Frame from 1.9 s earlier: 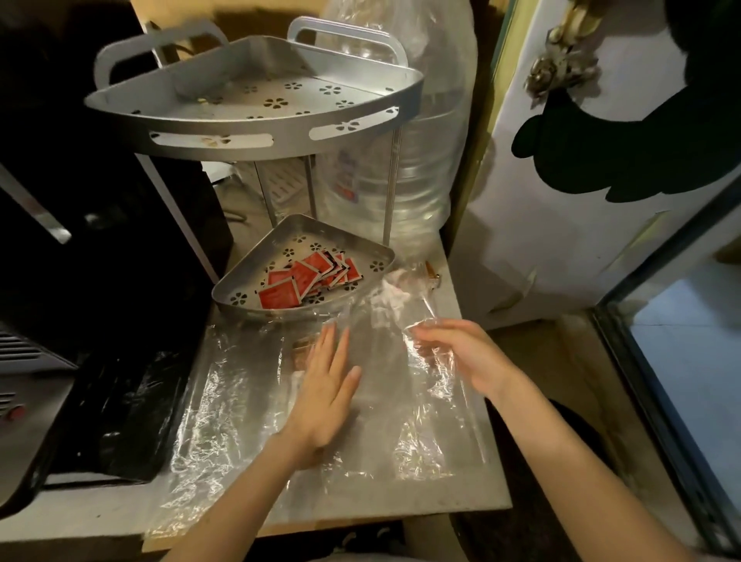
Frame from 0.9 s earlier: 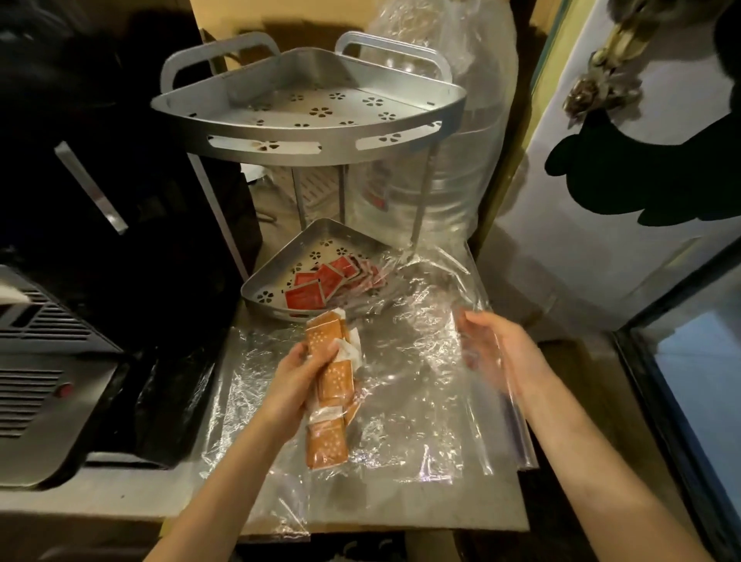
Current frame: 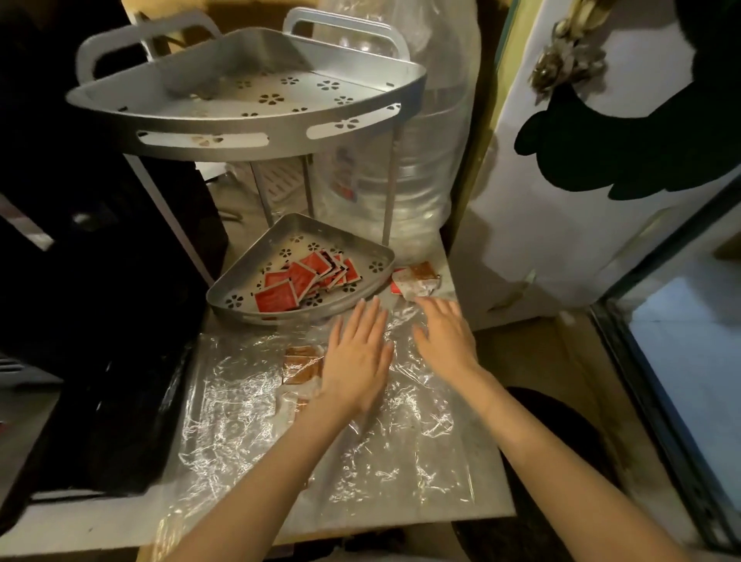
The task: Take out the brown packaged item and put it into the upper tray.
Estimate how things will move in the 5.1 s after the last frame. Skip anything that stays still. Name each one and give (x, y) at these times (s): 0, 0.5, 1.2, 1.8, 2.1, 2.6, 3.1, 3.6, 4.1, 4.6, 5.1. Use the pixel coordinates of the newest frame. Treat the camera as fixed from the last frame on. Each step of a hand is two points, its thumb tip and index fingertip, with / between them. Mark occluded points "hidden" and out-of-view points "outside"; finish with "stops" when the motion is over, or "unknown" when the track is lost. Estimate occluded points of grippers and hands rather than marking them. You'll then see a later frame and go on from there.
clear plastic bag: (376, 417) (377, 413) (377, 417) (362, 419) (351, 424) (361, 395) (356, 316) (367, 407) (378, 432) (375, 425) (366, 421)
large bunch of brown and white packets: (299, 394) (299, 394) (299, 394) (300, 423) (300, 417) (313, 375) (295, 338) (313, 385) (304, 369) stops
left hand: (395, 341)/(384, 300) (396, 346)/(381, 309) (396, 348)/(382, 311) (366, 339)/(367, 297) (341, 341)/(344, 303) (293, 317)/(284, 314) (289, 312)/(288, 304) (332, 470)/(324, 465) (373, 499)/(358, 471) (386, 359)/(377, 328) (383, 346)/(368, 312)
right hand: (411, 321)/(415, 289) (406, 319)/(401, 297) (405, 315)/(403, 317) (407, 320)/(403, 316) (382, 319)/(374, 302) (405, 254)/(399, 232) (441, 273)/(435, 251) (465, 477)/(436, 453) (445, 439)/(435, 425) (403, 354)/(398, 310) (394, 321)/(384, 307)

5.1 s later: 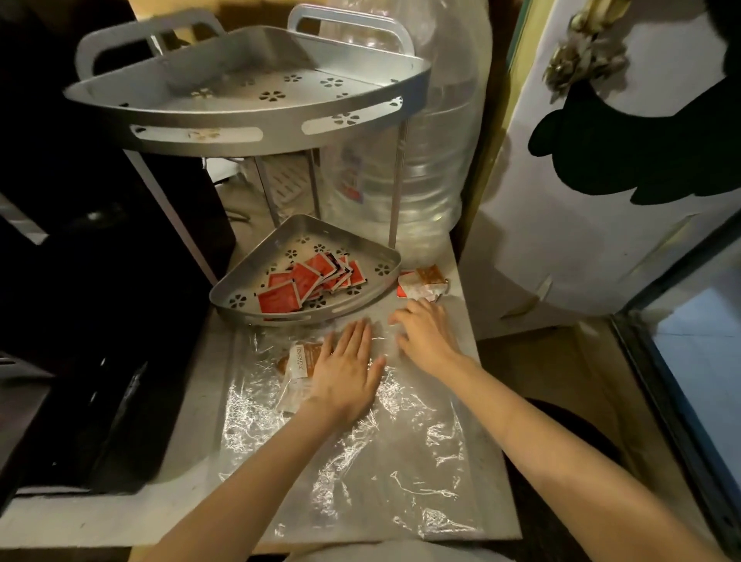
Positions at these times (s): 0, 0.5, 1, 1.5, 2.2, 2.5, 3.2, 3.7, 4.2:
clear plastic bag: (365, 429) (360, 418) (361, 410) (356, 423) (349, 425) (374, 414) (398, 405) (362, 422) (360, 423)
left hand: (385, 352)/(370, 316) (377, 341)/(363, 306) (377, 348)/(371, 312) (409, 426)/(414, 378) (415, 449)/(420, 395) (419, 448)/(418, 392) (421, 452)/(427, 401) (345, 383)/(352, 367) (304, 396)/(276, 377)
right hand: (397, 325)/(387, 311) (403, 309)/(403, 308) (461, 307)/(459, 303) (457, 322)/(461, 305) (453, 412)/(451, 416) (505, 399)/(501, 395) (534, 353)/(530, 343) (367, 339)/(363, 311) (307, 381)/(302, 318)

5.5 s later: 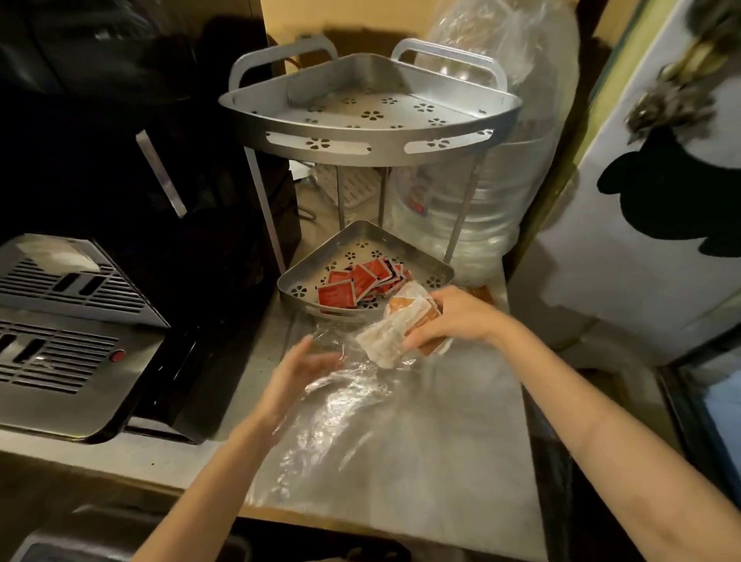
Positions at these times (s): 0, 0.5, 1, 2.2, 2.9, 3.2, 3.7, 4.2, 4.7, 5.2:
clear plastic bag: (399, 429) (424, 312) (449, 344) (469, 47) outside outside outside outside outside outside
large bunch of brown and white packets: (402, 324) (502, 189) (525, 206) outside outside outside outside (431, 6) (411, 87) (367, 83)
left hand: (314, 335)/(349, 355) (352, 256)/(376, 180) (376, 373)/(386, 350) outside outside outside outside outside outside outside
right hand: (407, 349)/(400, 328) (494, 198)/(502, 181) (515, 213)/(523, 199) outside outside outside outside outside outside outside

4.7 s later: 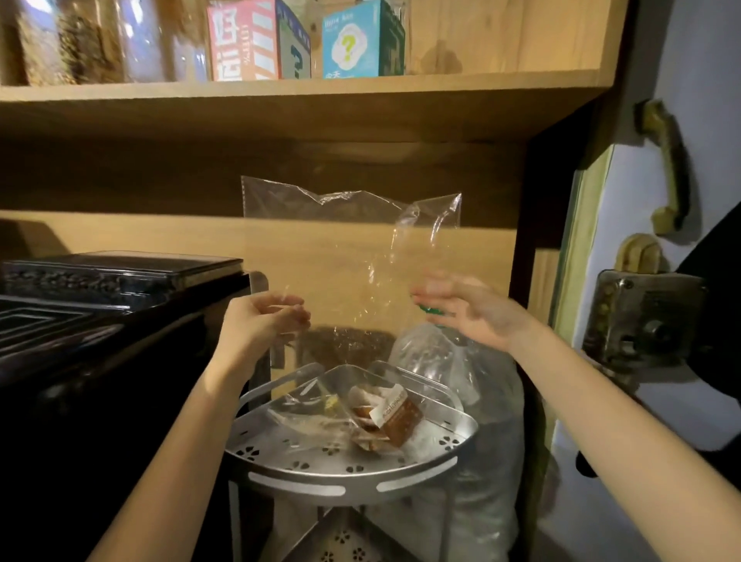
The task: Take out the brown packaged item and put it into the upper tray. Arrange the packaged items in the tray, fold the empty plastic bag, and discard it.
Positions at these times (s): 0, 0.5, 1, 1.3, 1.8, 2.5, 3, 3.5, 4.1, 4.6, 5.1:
clear plastic bag: (353, 307) (348, 267) (379, 219) (399, 216) (476, 380) outside outside outside outside outside outside
large bunch of brown and white packets: (382, 417) (346, 408) (351, 422) stops
left hand: (301, 307)/(303, 305) (285, 258)/(287, 254) (295, 234)/(288, 236) (307, 254)/(311, 252) (419, 396)/(416, 352) (538, 548)/(515, 464) outside outside outside outside outside
right hand: (423, 290)/(415, 275) (388, 338)/(380, 334) (424, 268)/(415, 267) (465, 259)/(466, 260) (580, 382)/(577, 374) outside outside outside outside outside outside

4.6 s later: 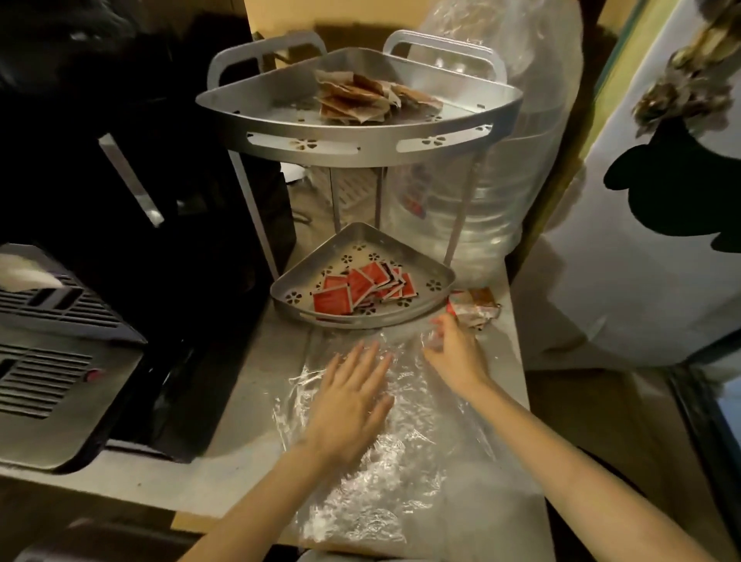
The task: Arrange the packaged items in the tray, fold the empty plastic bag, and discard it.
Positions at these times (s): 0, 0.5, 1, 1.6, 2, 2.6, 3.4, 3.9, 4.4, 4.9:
clear plastic bag: (382, 429) (382, 424) (393, 399) stops
small bunch of brown and white packets: (475, 307) (475, 305) (479, 299) (484, 304) (520, 207) (380, 80) (377, 117) stops
left hand: (396, 391)/(392, 346) (398, 388)/(398, 351) (469, 317)/(476, 292) (471, 311)/(479, 295) (489, 223)/(511, 200) (344, 82)/(367, 64) (492, 94)/(540, 49) (495, 298)/(497, 265) (452, 348)/(464, 312) (477, 324)/(472, 316)
right hand: (425, 347)/(431, 323) (477, 328)/(478, 316) (472, 316)/(489, 288) (493, 308)/(484, 302) (537, 192)/(519, 194) (414, 82)/(387, 77) (523, 64)/(510, 30) (501, 285)/(503, 258) (480, 313)/(483, 299) (478, 306)/(482, 299)

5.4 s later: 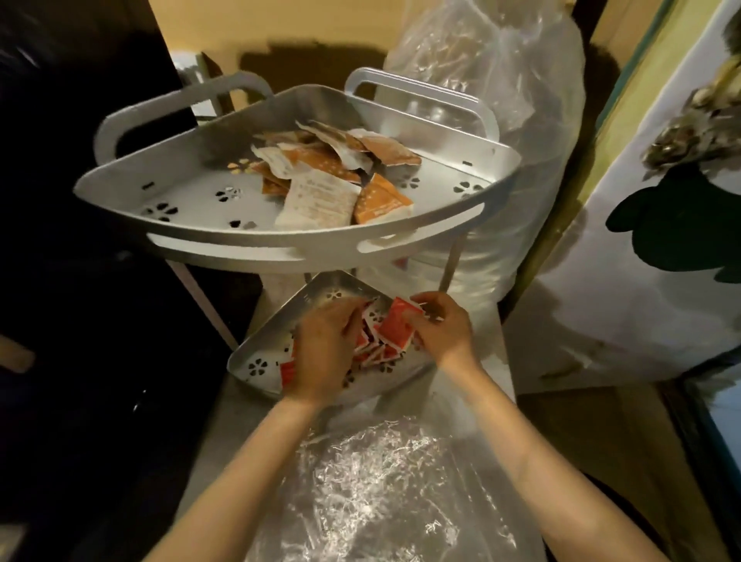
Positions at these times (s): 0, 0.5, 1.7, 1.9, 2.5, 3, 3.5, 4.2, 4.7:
clear plastic bag: (388, 492) (388, 492) (349, 543) (353, 542) (360, 548) outside outside outside outside
red sachet with white edges: (362, 319) (330, 315) hidden hidden hidden hidden hidden hidden hidden
red sachet with white edges: (399, 322) (359, 316) (358, 322) stops
left hand: (360, 311)/(368, 299) (341, 327)/(343, 309) (287, 506)/(236, 449) (289, 512)/(250, 456) (281, 555)/(290, 527) (290, 529)/(280, 476) (269, 538)/(278, 494) (269, 540)/(235, 493) (280, 540)/(270, 496)
right hand: (404, 305)/(412, 299) (365, 304)/(369, 304) (419, 473)/(446, 412) (422, 486)/(444, 423) (441, 382)/(432, 375) (326, 426)/(314, 400) (306, 533)/(322, 453) (395, 551)/(454, 490) outside/(415, 501)

